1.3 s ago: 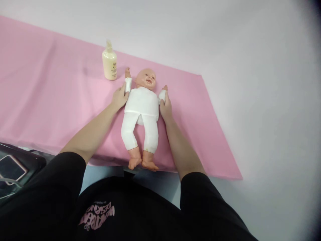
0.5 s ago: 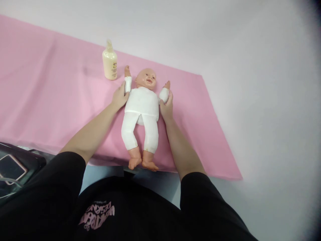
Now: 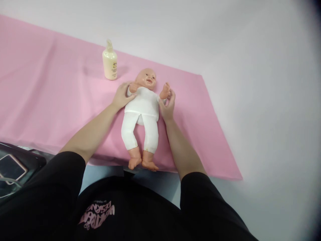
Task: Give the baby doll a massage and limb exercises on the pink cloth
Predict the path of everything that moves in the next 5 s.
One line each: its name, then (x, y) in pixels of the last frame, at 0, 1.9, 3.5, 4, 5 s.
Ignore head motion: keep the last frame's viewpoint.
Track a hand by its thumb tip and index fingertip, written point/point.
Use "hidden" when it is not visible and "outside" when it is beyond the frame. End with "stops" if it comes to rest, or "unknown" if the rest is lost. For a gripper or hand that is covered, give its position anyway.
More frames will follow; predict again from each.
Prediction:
left hand: (138, 95)/(134, 83) (136, 95)/(132, 82) (134, 89)/(130, 79) (135, 95)/(133, 87) (135, 91)/(128, 76)

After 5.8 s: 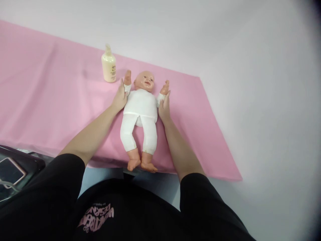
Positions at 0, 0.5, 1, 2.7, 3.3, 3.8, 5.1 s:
left hand: (131, 92)/(127, 79) (127, 94)/(126, 88) (132, 93)/(127, 78) unknown

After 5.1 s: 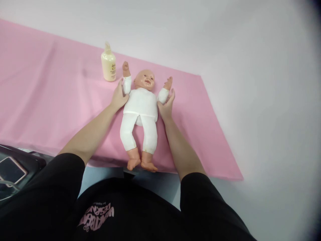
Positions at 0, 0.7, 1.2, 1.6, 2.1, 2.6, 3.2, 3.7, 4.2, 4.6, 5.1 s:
left hand: (133, 93)/(126, 79) (135, 92)/(130, 80) (129, 90)/(126, 83) (129, 92)/(127, 84) (137, 99)/(134, 88) (138, 102)/(133, 98) (137, 101)/(133, 98) (137, 101)/(133, 98) (135, 100)/(132, 97) stops
right hand: (156, 99)/(172, 87) (158, 97)/(164, 85) unknown

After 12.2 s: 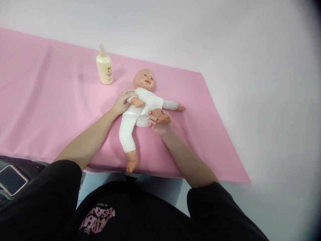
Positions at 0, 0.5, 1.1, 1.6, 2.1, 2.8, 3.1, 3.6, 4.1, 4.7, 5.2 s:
left hand: (135, 101)/(137, 97) (116, 83)/(117, 82) (135, 100)/(134, 94) (135, 102)/(137, 97) stops
right hand: (161, 110)/(154, 113) (170, 146)/(150, 148) (167, 114)/(157, 121) (159, 104)/(156, 116) (160, 104)/(155, 116) (160, 102)/(155, 115) stops

